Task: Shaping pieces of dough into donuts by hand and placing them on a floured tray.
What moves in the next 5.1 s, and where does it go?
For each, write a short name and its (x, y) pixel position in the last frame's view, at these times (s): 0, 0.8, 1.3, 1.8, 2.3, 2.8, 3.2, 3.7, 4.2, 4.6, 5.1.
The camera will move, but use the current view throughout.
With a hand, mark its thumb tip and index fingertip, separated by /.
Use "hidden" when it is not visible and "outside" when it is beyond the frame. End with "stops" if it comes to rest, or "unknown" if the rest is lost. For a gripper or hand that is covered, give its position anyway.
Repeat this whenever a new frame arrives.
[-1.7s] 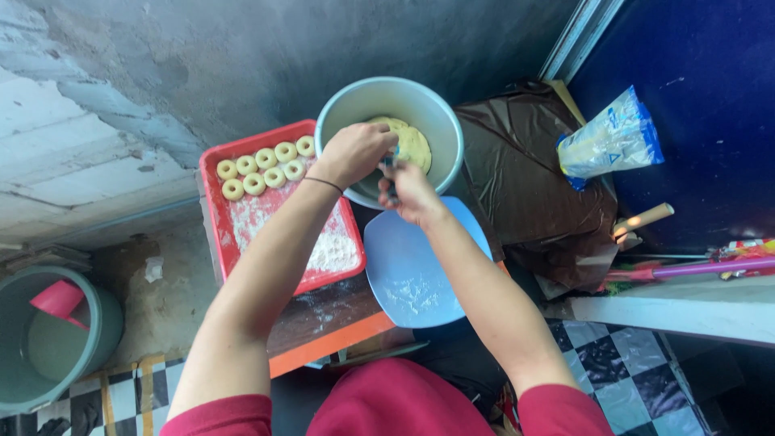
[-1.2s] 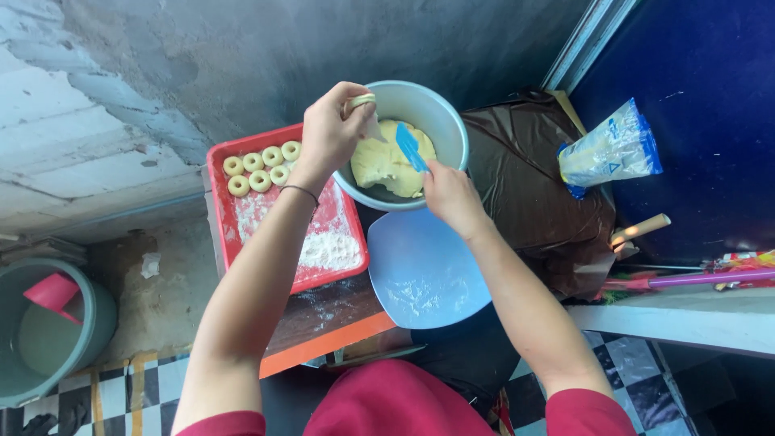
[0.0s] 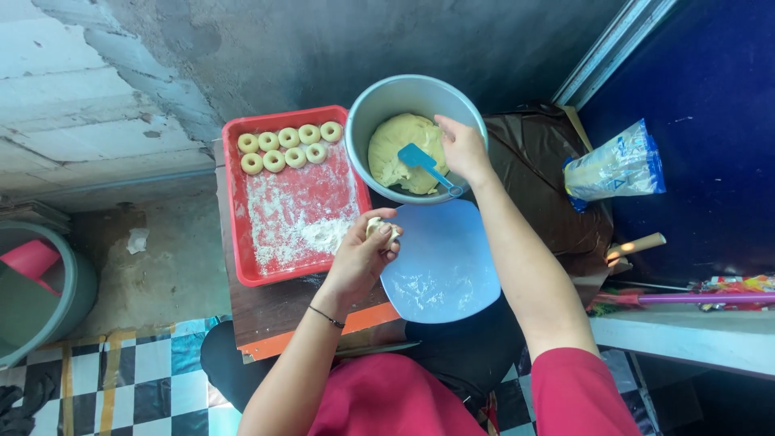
small piece of dough: (381, 230) hidden hidden (422, 253) (441, 237) (436, 243) (432, 236) (438, 236) (440, 243) (439, 245) (446, 244)
left hand: (388, 225)/(392, 210) (353, 215)/(399, 184) (423, 253)/(453, 240) (409, 228)/(433, 214) (389, 285)/(384, 285) (397, 284)/(393, 283) stops
right hand: (446, 138)/(434, 119) (376, 326)/(369, 237) (405, 261)/(415, 192) (415, 263)/(425, 236) (439, 247)/(435, 234) (437, 253)/(445, 252) (436, 244)/(437, 248) (443, 231)/(442, 227) (454, 247)/(446, 244) (442, 243)/(442, 244) (468, 235)/(462, 229)

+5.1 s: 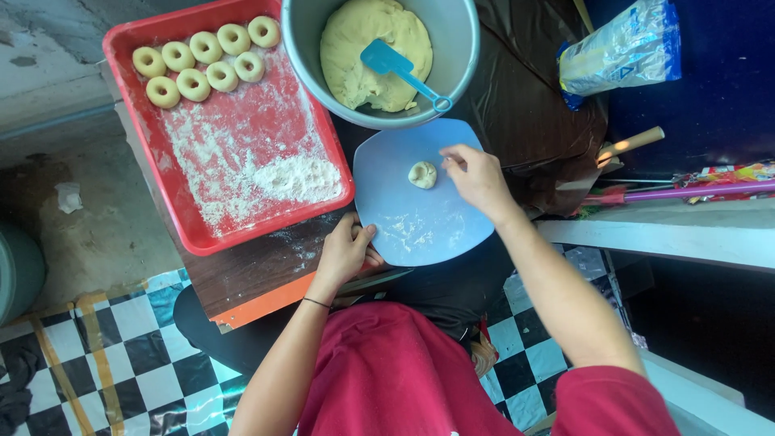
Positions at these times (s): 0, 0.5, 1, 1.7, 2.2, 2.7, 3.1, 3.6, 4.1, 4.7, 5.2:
left hand: (371, 227)/(368, 224) (371, 228)/(371, 227) (369, 228)/(369, 225) (370, 228)/(369, 224) (370, 227)/(368, 224) (371, 228)/(369, 225) (368, 227)/(366, 224) (370, 229)/(368, 226) (371, 224)/(369, 224) (364, 223)/(361, 219) (399, 205)/(396, 184)
right hand: (448, 162)/(440, 155) (432, 200)/(413, 176) (435, 190)/(418, 168) (425, 185)/(406, 168) (442, 189)/(424, 174) (437, 186)/(424, 178) (439, 176)/(428, 170) (423, 174)/(425, 176) (424, 177)/(416, 176) (432, 192)/(415, 174) (428, 181)/(425, 174)

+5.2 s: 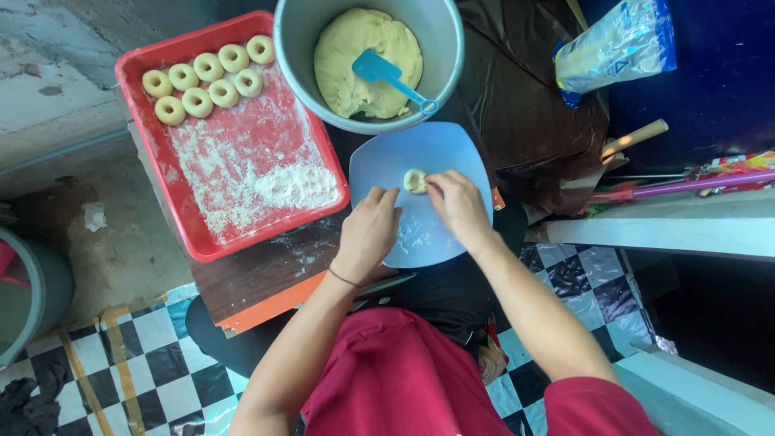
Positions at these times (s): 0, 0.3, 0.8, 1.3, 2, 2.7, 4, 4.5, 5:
left hand: (398, 212)/(395, 192) (406, 216)/(401, 188) (410, 204)/(413, 180) (395, 194)/(396, 169) (393, 222)/(410, 190) (396, 225)/(404, 205) (410, 226)/(410, 191) (397, 200)/(400, 175) (409, 222)/(413, 185)
right hand: (426, 187)/(423, 181) (423, 214)/(410, 186) (440, 197)/(423, 179) (426, 214)/(410, 190) (428, 222)/(414, 191) (427, 201)/(410, 158) (429, 203)/(407, 165) (441, 210)/(425, 169) (432, 209)/(428, 160)

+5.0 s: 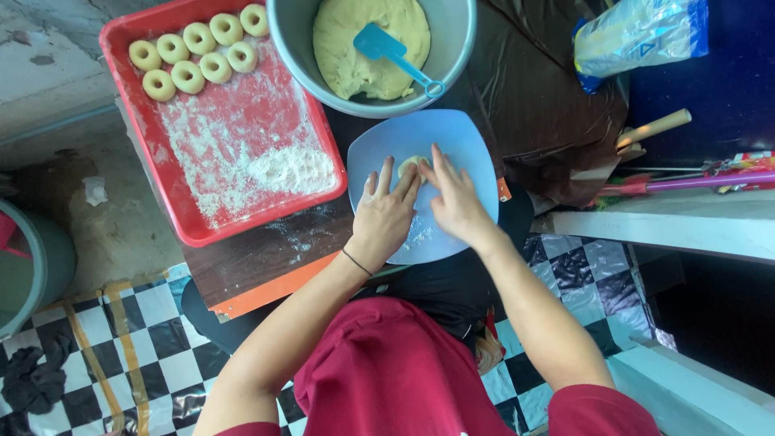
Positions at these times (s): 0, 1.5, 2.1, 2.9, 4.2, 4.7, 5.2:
left hand: (411, 210)/(418, 172) (401, 170)/(414, 159) (404, 203)/(414, 176) (372, 218)/(350, 194) (369, 207)/(368, 216) (366, 209)/(359, 204) (367, 208)/(361, 207)
right hand: (437, 198)/(434, 146) (438, 200)/(421, 178) (451, 188)/(428, 167) (421, 167)/(417, 156) (425, 183)/(413, 172) (420, 174)/(406, 166) (411, 166)/(413, 159)

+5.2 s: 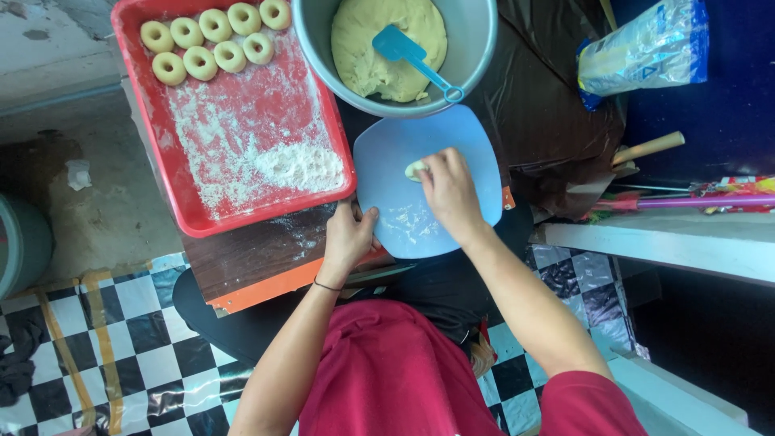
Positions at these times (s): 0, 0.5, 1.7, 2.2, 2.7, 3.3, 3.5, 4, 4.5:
small piece of dough: (417, 171) (432, 173) (433, 163) (437, 150) (438, 152) (438, 155) (438, 156) (439, 152) (440, 140)
right hand: (419, 171)/(421, 164) (439, 183)/(438, 177) (433, 172)/(426, 149) (433, 153)/(435, 134) (423, 150)/(421, 124) (402, 187)/(398, 159) (438, 157)/(437, 136) (438, 146)/(440, 124) (438, 146)/(442, 116)

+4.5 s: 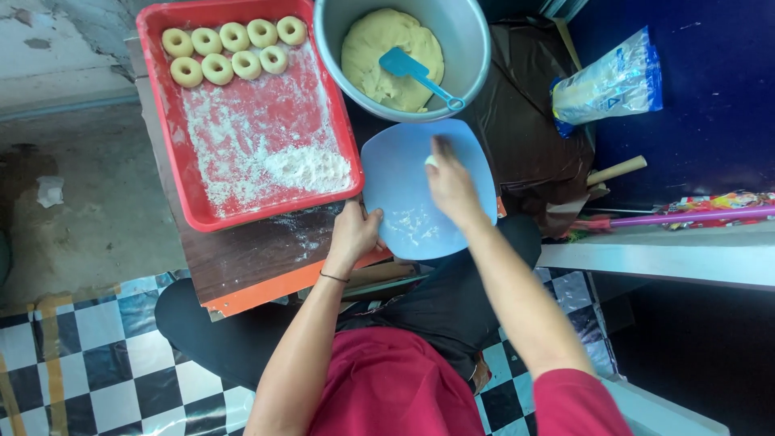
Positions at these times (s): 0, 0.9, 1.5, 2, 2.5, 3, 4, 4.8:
right hand: (430, 167)/(433, 141) (428, 165)/(429, 149) (396, 174)/(400, 153) (395, 187)/(394, 164) (402, 185)/(402, 161) (407, 189)/(404, 165) (403, 193)/(399, 170) (439, 164)/(435, 144)

